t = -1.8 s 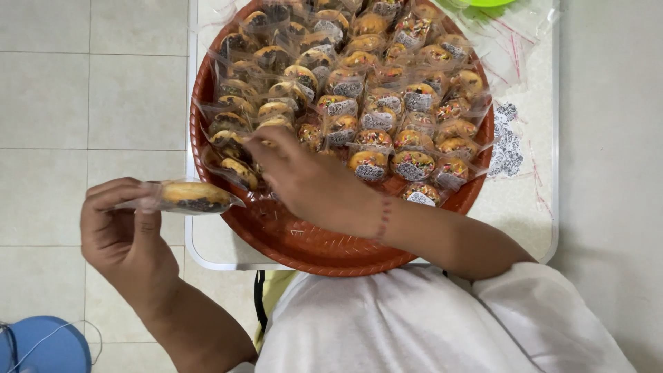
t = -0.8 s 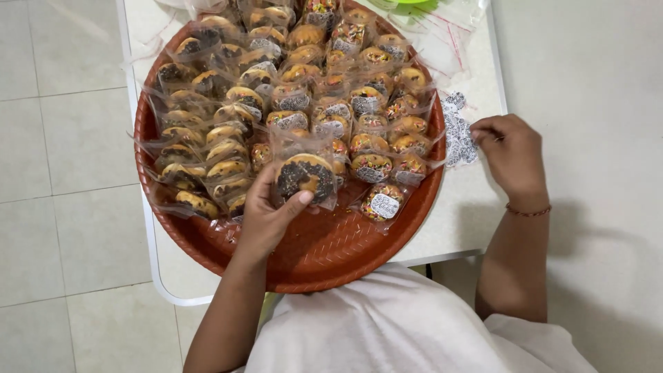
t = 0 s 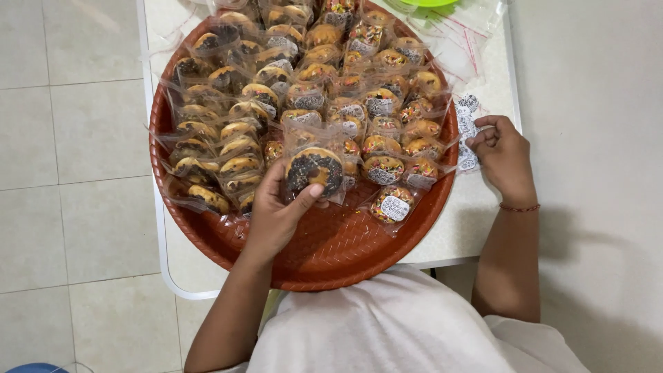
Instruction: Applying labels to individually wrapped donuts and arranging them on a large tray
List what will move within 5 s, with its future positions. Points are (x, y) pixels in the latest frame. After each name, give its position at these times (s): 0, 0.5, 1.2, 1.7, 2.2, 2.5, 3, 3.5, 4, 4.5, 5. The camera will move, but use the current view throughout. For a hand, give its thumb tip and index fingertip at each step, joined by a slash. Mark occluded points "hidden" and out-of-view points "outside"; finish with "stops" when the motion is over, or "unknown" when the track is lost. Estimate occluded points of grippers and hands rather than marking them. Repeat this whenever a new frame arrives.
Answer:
wrapped chocolate donut: (315, 173) (353, 133) (346, 137) (351, 146) (356, 157) (359, 160) (350, 144) (348, 143) (350, 142) (371, 158) (318, 121)
white printed label: hidden hidden (522, 139) (416, 118) (401, 156) (384, 160) (373, 139) (366, 144) (358, 152) (372, 171) (322, 132)
left hand: (318, 186)/(312, 167) (352, 154)/(347, 132) (351, 154)/(336, 127) (345, 150)/(345, 120) (351, 155)/(356, 129) (354, 158)/(359, 133) (342, 150)/(342, 121) (347, 156)/(342, 121) (348, 157)/(340, 122) (365, 180)/(359, 138) (175, 207)/(161, 182)
right hand: (468, 142)/(477, 127) (492, 141)/(494, 125) (545, 143)/(537, 140) (435, 105)/(428, 88) (417, 147)/(414, 120) (405, 152)/(411, 125) (464, 117)/(411, 120) (441, 126)/(388, 133) (432, 135)/(383, 142) (376, 180)/(390, 96) (339, 132)/(336, 81)

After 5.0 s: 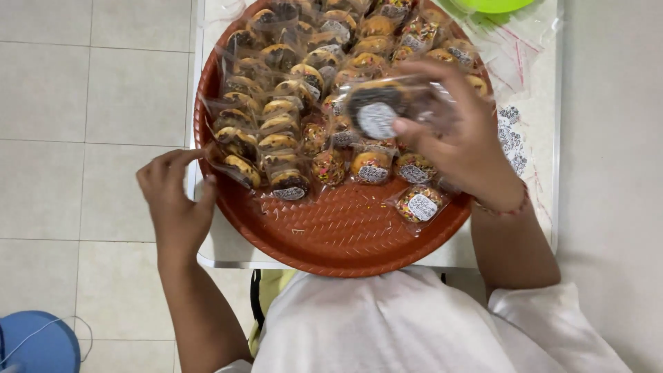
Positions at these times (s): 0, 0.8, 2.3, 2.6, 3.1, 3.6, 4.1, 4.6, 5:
wrapped chocolate donut: (375, 109) (216, 161) (243, 160) stops
wrapped chocolate donut: (235, 141) hidden (305, 91) (399, 164) (404, 120) (406, 118) (404, 130) (409, 145) (410, 138)
white printed label: hidden hidden hidden hidden hidden hidden (516, 123) (482, 118) (473, 137)
left hand: (212, 177)/(202, 150) (245, 197)/(221, 186) (219, 196)/(188, 186) (377, 158)/(387, 132) (403, 112)/(403, 94) (403, 117)/(407, 100) (406, 126)/(412, 109) (404, 138)/(398, 91) (406, 132)/(404, 104)
right hand: (394, 122)/(401, 72) (234, 159)/(204, 136) (316, 82)/(306, 77) (436, 139)/(429, 118) (508, 142)/(516, 124) (508, 128)/(511, 124) (532, 123)/(532, 118) (501, 116)/(503, 102) (488, 122)/(480, 114)

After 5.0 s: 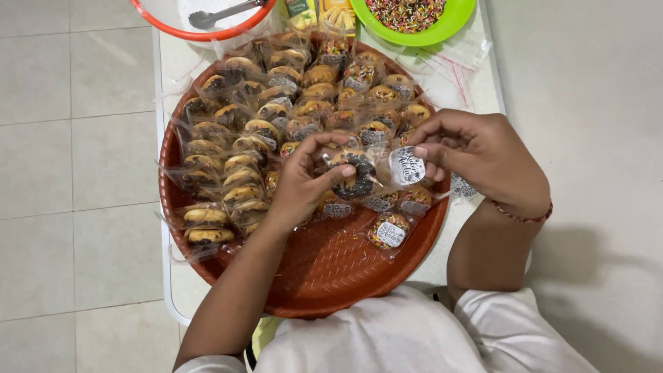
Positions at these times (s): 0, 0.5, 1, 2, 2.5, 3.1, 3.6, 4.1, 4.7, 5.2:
wrapped chocolate donut: (352, 174) (358, 171) (355, 168) (358, 154) (356, 153) (352, 153) (368, 125) (173, 174) (199, 190) (199, 190)
white printed label: (407, 166) (383, 166) (378, 160) (374, 154) (369, 154) (358, 162) (369, 139) (175, 187) (191, 193) (203, 196)
left hand: (350, 168)/(345, 143) (339, 159)/(347, 144) (337, 169)/(343, 139) (336, 162)/(334, 131) (336, 160)/(334, 130) (338, 164)/(333, 131) (243, 207)/(210, 172) (220, 244)/(199, 228) (221, 244)/(167, 212) (303, 305)/(302, 298)
right hand: (416, 151)/(410, 144) (404, 150)/(388, 147) (398, 147)/(390, 139) (417, 125)/(397, 140) (411, 139)/(384, 148) (412, 142)/(384, 129) (377, 139)/(378, 83) (191, 185)/(168, 169) (198, 188)/(192, 171) (507, 116)/(505, 114)

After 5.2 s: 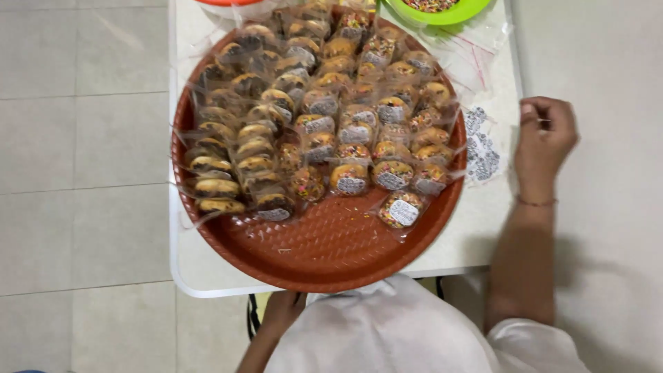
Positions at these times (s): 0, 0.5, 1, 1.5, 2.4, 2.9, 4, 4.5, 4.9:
wrapped chocolate donut: (210, 147) (210, 147) (210, 147) (210, 147) (242, 144) (265, 141) (357, 154) (351, 143) (347, 143)
left hand: (305, 294)/(305, 287) (351, 253)/(351, 246) (313, 286)/(317, 276) (318, 324)/(325, 312) (289, 325)/(304, 310) (267, 166)/(219, 116) (361, 164)/(358, 135) (355, 154)/(349, 118) (351, 154)/(343, 119)
right hand: (524, 109)/(522, 106) (503, 110)/(499, 104) (510, 110)/(505, 105) (515, 109)/(509, 104) (221, 122)/(228, 122) (278, 105)/(282, 100) (472, 155)/(480, 144) (485, 145)/(490, 132) (482, 146)/(483, 138)

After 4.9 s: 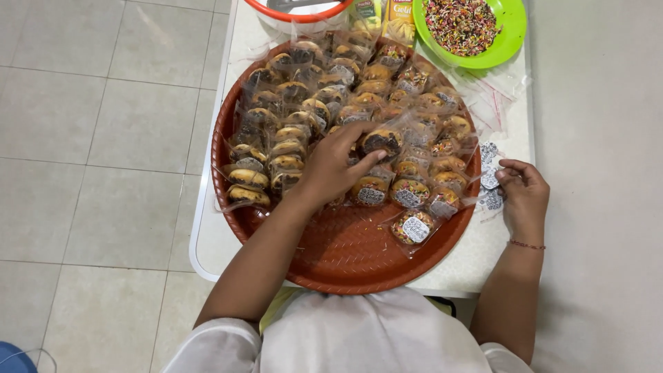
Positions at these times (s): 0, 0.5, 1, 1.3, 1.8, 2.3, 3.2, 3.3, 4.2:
white printed label: hidden (495, 168) (497, 171) (529, 161) (429, 134) (411, 132) (385, 145) (384, 148) (388, 159)
left hand: (382, 156)/(378, 124) (382, 158)/(380, 127) (383, 158)/(379, 129) (384, 156)/(381, 126) (381, 155)/(374, 119) (378, 151)/(372, 121) (377, 146)/(364, 118) (378, 146)/(366, 119) (382, 154)/(377, 130)
right hand: (498, 173)/(500, 165) (493, 175)/(500, 163) (507, 170)/(509, 165) (539, 163)/(543, 159) (440, 135)/(445, 127) (424, 126)/(423, 116) (443, 109)/(412, 125) (438, 114)/(417, 118) (400, 157)/(403, 154)

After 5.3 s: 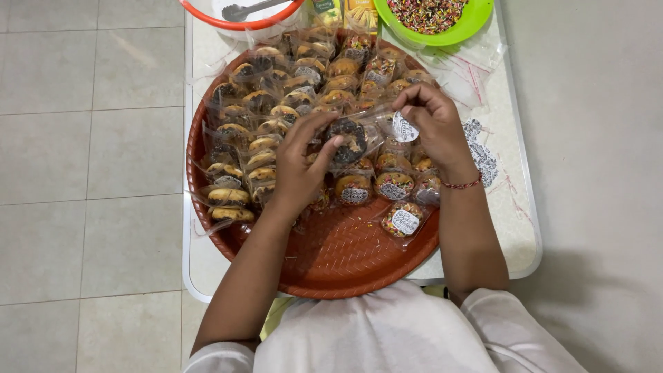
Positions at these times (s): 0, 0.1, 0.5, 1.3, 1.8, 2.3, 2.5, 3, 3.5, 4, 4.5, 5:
wrapped chocolate donut: (345, 140) (345, 138) (352, 145) (349, 138) (343, 134) (342, 134) (341, 134) (353, 140) (307, 95) (194, 136) (213, 168) (221, 160)
white printed label: (404, 126) (402, 124) (388, 129) (360, 135) (355, 131) (350, 138) (348, 140) (355, 148) (313, 107) (201, 147) hidden hidden
left hand: (337, 136)/(334, 113) (334, 133)/(332, 111) (347, 142)/(344, 115) (340, 138)/(334, 112) (335, 133)/(328, 107) (335, 133)/(326, 109) (336, 134)/(326, 109) (352, 147)/(340, 119) (251, 201)/(204, 154) (256, 215)/(222, 184) (251, 205)/(217, 176) (253, 237)/(179, 181)
right hand: (403, 110)/(397, 105) (398, 110)/(394, 102) (386, 117)/(398, 106) (383, 123)/(374, 116) (399, 107)/(374, 120) (398, 112)/(373, 127) (395, 114)/(370, 132) (363, 158)/(360, 98) (324, 105)/(315, 69) (212, 141)/(193, 122) (221, 157)/(234, 163) (212, 124)/(220, 119)

